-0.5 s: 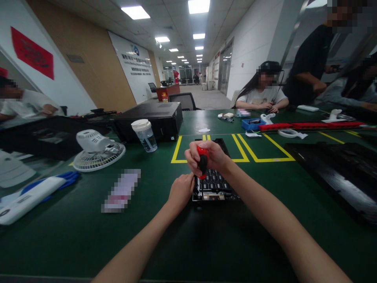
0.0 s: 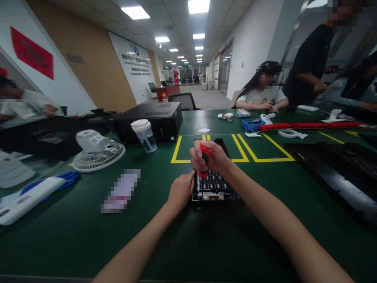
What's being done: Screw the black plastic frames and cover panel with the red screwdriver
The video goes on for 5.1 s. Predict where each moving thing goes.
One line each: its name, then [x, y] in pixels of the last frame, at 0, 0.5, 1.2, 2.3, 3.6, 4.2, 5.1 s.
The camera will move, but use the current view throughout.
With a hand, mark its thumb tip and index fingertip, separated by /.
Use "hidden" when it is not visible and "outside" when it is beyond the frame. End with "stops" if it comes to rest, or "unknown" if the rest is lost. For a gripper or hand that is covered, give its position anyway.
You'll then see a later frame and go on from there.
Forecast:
red and black screwdriver: [203, 164] [201, 165] [200, 165] [199, 165] [198, 167] [226, 163] [262, 183]
black plastic lattice frame: [216, 175] [215, 176] [216, 175] [218, 172] [218, 171] [212, 168] [204, 155]
right hand: [204, 143]/[202, 156] [199, 147]/[197, 161] [197, 147]/[193, 160] [196, 144]/[193, 155] [197, 147]/[193, 158] [212, 174]/[219, 171] [229, 184]/[229, 184]

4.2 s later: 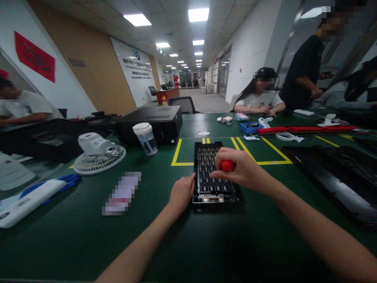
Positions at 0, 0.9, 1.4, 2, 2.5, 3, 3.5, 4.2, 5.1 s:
red and black screwdriver: [227, 166] [261, 185] [225, 148] [217, 143] [218, 143] [333, 166] [338, 193] [293, 205] [254, 192]
black plastic lattice frame: [213, 171] [207, 159] [193, 136] [190, 128] [191, 127] [194, 127] stops
black plastic cover panel: [331, 181] [331, 181] [331, 181] [331, 181] [331, 181] [331, 181] [324, 175] [269, 176] [209, 172]
left hand: [194, 181]/[196, 174] [195, 181]/[198, 174] [201, 191]/[204, 186] [201, 191]/[204, 188] [199, 189]/[201, 186] [203, 192]/[206, 188] [204, 193]/[207, 189] [202, 191]/[204, 185] [190, 188]/[193, 179]
right hand: [213, 176]/[220, 173] [229, 186]/[229, 186] [206, 151]/[206, 147] [201, 141]/[202, 137] [204, 140]/[206, 137] [285, 160]/[292, 155] [322, 194]/[328, 190] [282, 205]/[278, 198] [244, 193]/[238, 191]

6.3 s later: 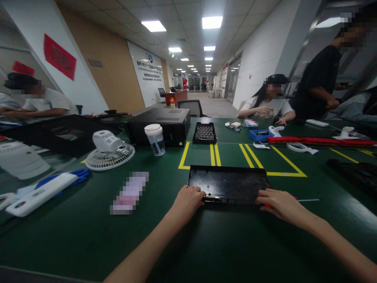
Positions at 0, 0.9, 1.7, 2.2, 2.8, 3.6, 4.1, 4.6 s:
red and black screwdriver: [274, 205] [286, 164] [254, 171] [264, 167] [266, 167] [271, 168] [275, 171] [276, 172]
black plastic cover panel: [229, 185] [235, 188] [236, 187] [236, 187] [236, 187] [242, 186] stops
left hand: [203, 203]/[205, 197] [206, 188]/[209, 187] [209, 193]/[211, 194] [208, 184]/[208, 184] [202, 181]/[205, 179] [213, 184]/[215, 180] [221, 193]/[221, 188] [223, 196]/[220, 191]
right hand: [265, 205]/[258, 205] [267, 159]/[265, 157] [263, 152]/[263, 153] [278, 148]/[278, 149] [281, 147]/[283, 148] [292, 149]/[290, 151] [307, 151]/[300, 153] [305, 155]/[300, 155]

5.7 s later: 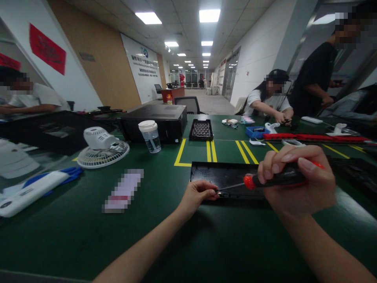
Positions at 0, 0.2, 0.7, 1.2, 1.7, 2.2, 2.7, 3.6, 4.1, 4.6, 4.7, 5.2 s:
red and black screwdriver: [268, 179] [270, 181] [267, 172] [243, 161] [238, 167] [236, 169] [234, 169] stops
left hand: [217, 192]/[216, 189] [217, 192]/[216, 188] [205, 181]/[206, 177] [193, 180]/[195, 170] [192, 181]/[193, 174] stops
right hand: [301, 159]/[296, 163] [304, 162]/[297, 166] [296, 151]/[290, 154] [254, 142]/[245, 145] [242, 149]/[237, 152] [240, 150]/[233, 154] [236, 152]/[231, 155] [235, 154]/[229, 158] [236, 154]/[230, 158] [241, 152]/[230, 156] [241, 153]/[230, 155] [241, 150]/[231, 153]

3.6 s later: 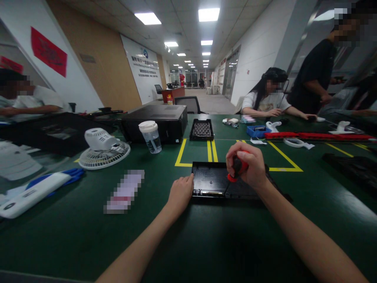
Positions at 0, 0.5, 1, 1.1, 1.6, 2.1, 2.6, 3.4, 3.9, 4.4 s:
right hand: [237, 154]/[231, 157] [237, 154]/[231, 157] [242, 152]/[231, 155] [243, 152]/[232, 155] [242, 149]/[233, 152] [238, 148]/[231, 152] [235, 150]/[229, 152] [237, 150]/[237, 155] [241, 152]/[232, 152] [238, 150]/[232, 150]

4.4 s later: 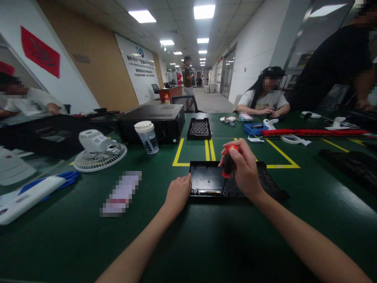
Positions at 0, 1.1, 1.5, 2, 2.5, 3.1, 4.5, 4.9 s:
right hand: [232, 148]/[227, 148] [230, 147]/[235, 150] [228, 148]/[237, 152] [227, 151]/[238, 155] [228, 151]/[240, 156] [227, 151]/[223, 145] [238, 147]/[231, 151] [238, 147]/[232, 149]

